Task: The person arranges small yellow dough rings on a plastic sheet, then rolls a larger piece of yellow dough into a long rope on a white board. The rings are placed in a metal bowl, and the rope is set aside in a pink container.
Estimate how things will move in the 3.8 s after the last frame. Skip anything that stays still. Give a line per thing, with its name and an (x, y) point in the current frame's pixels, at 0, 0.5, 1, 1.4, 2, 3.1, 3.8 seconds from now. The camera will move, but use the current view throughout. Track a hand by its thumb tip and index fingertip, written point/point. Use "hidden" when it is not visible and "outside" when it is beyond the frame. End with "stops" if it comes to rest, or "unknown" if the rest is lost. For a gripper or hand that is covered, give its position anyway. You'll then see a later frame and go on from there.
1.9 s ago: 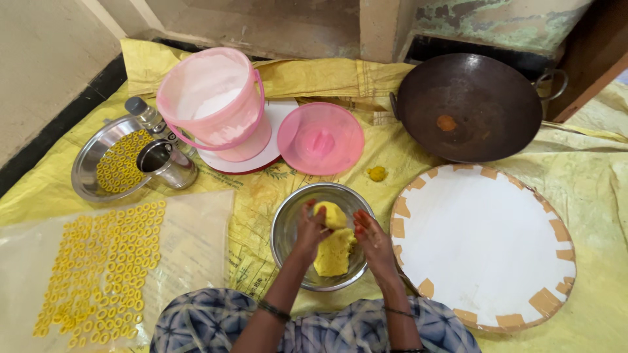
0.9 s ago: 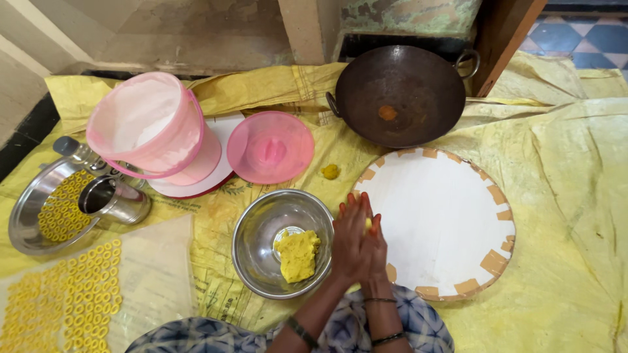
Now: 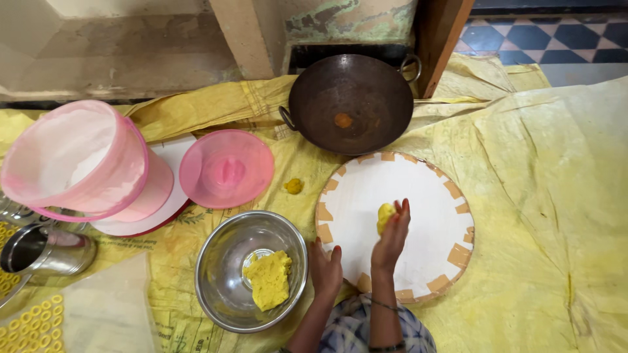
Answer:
round white board with taped edge: (394, 227) (402, 223) (397, 231) (418, 231) (372, 241) (253, 283) (234, 285)
yellow dough piece: (387, 218) (388, 223) (388, 223) (409, 221) (355, 238) (248, 280) hidden
left hand: (338, 248)/(316, 239) (344, 250)/(338, 247) (339, 220)/(327, 235) (354, 213)/(341, 226) (284, 245)/(287, 256) (195, 264)/(190, 259) (214, 238)/(219, 221)
right hand: (395, 217)/(403, 203) (424, 226)/(440, 213) (467, 220)/(468, 240) (494, 219)/(494, 246) (471, 217)/(466, 225) (339, 242)/(354, 230) (230, 281)/(240, 250)

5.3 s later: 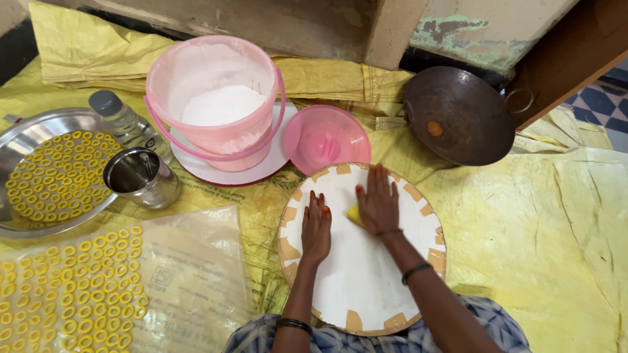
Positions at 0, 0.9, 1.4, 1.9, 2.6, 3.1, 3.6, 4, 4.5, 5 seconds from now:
yellow dough piece: (363, 216) (355, 218) (363, 264) (363, 224) (371, 226) (368, 252) (378, 241) (378, 245) (381, 250) (381, 257)
left hand: (326, 208)/(315, 190) (327, 205)/(321, 191) (324, 205)/(320, 192) (334, 207)/(322, 192) (334, 208)/(322, 192) (333, 208)/(327, 194) (329, 207)/(327, 193) (329, 206)/(328, 193) (334, 206)/(327, 192) (339, 206)/(327, 192)
right hand: (359, 187)/(374, 167) (344, 191)/(358, 169) (334, 287)/(343, 254) (353, 205)/(368, 180) (366, 209)/(382, 187) (358, 259)/(354, 231) (343, 225)/(346, 200) (341, 233)/(347, 209) (357, 247)/(358, 217) (362, 258)/(368, 226)

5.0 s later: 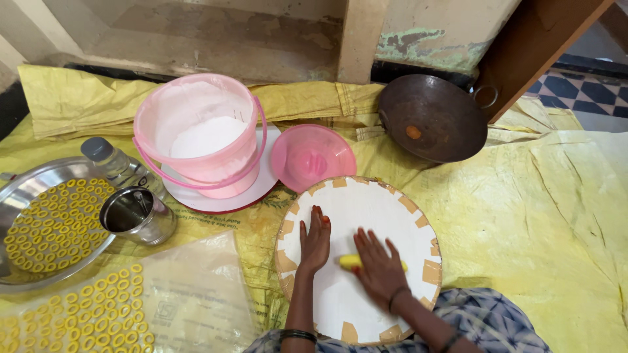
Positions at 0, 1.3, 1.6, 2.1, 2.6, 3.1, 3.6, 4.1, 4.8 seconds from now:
yellow dough piece: (373, 264) (368, 267) (368, 267) (368, 267) (368, 267) (368, 267) (368, 267) (367, 235) (369, 272)
left hand: (327, 219)/(315, 207) outside outside outside outside (549, 326)/(500, 258) (319, 226)/(307, 223) (337, 226)/(309, 220) (335, 224)/(309, 222)
right hand: (354, 267)/(357, 235) (501, 263)/(484, 250) (542, 275)/(536, 260) (614, 349)/(622, 341) (464, 276)/(445, 271) (450, 271)/(428, 268) (426, 267)/(409, 260) (359, 223)/(371, 200) (349, 290)/(353, 257)

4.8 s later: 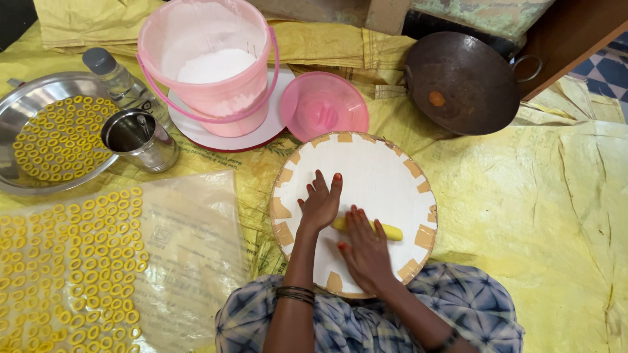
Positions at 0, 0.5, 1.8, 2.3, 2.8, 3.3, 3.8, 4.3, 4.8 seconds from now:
yellow dough piece: (367, 228) (368, 199) (367, 232) (371, 197) (372, 232) (369, 191) (374, 221) (370, 219) (371, 201)
left hand: (340, 177)/(316, 173) (336, 177)/(312, 174) (339, 176)/(313, 172) (337, 176)/(313, 172) (339, 176)/(313, 172) (334, 178)/(311, 174) (332, 172)/(309, 171) stops
right hand: (345, 241)/(354, 212) (340, 175)/(351, 151) (344, 251)/(341, 225) (375, 162)/(379, 142) (359, 247)/(364, 217) (347, 163)/(353, 140) (328, 218)/(334, 191) (326, 218)/(328, 197) (332, 178)/(331, 156)

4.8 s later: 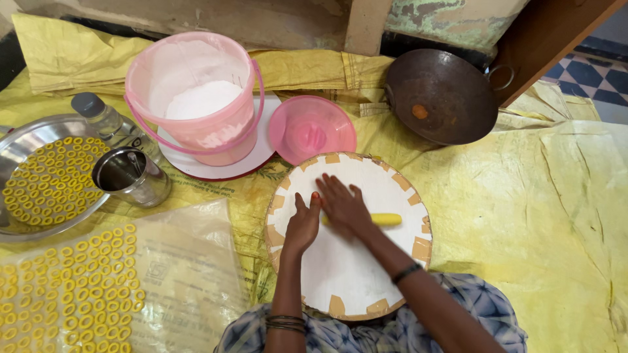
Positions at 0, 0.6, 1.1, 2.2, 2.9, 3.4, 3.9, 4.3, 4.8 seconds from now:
yellow dough piece: (362, 219) (364, 244) (361, 219) (360, 236) (363, 232) (328, 230) (332, 235) (350, 218) (366, 241)
short yellow dough piece: hidden hidden hidden hidden hidden (393, 201) (354, 138) (326, 141) (326, 141)
left hand: (317, 195)/(295, 196) (322, 196)/(297, 195) (324, 201)/(299, 197) (366, 234)/(361, 236) (363, 228)/(363, 240) (317, 197)/(338, 215) (330, 204)/(334, 209) (334, 200)/(330, 195) (318, 191)/(305, 186)
right hand: (321, 200)/(318, 178) (376, 251)/(366, 225) (366, 202)/(360, 181) (359, 248)/(356, 231) (367, 237)/(363, 227) (411, 190)/(392, 188) (376, 126)/(372, 125) (346, 210)/(345, 199) (340, 256)/(346, 226)

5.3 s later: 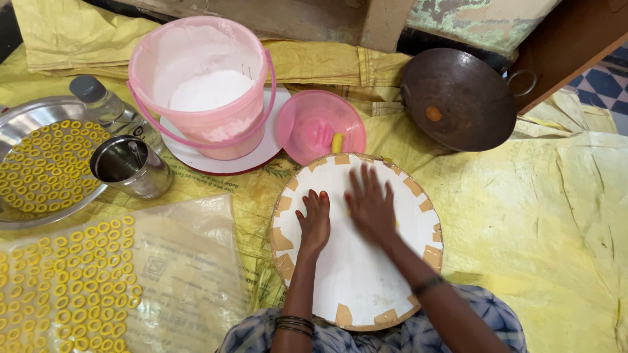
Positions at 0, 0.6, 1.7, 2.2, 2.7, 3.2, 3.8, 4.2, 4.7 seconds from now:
yellow dough piece: (371, 231) (365, 210) (363, 207) (362, 231) (367, 227) (373, 202) (374, 244) (368, 208) (369, 255)
right hand: (348, 195)/(354, 170) (335, 185)/(345, 162) (353, 191)/(355, 168) (357, 245)/(368, 213) (360, 232)/(371, 201) (375, 183)/(386, 163) (360, 258)/(365, 229) (339, 176)/(348, 153) (336, 273)/(339, 241)

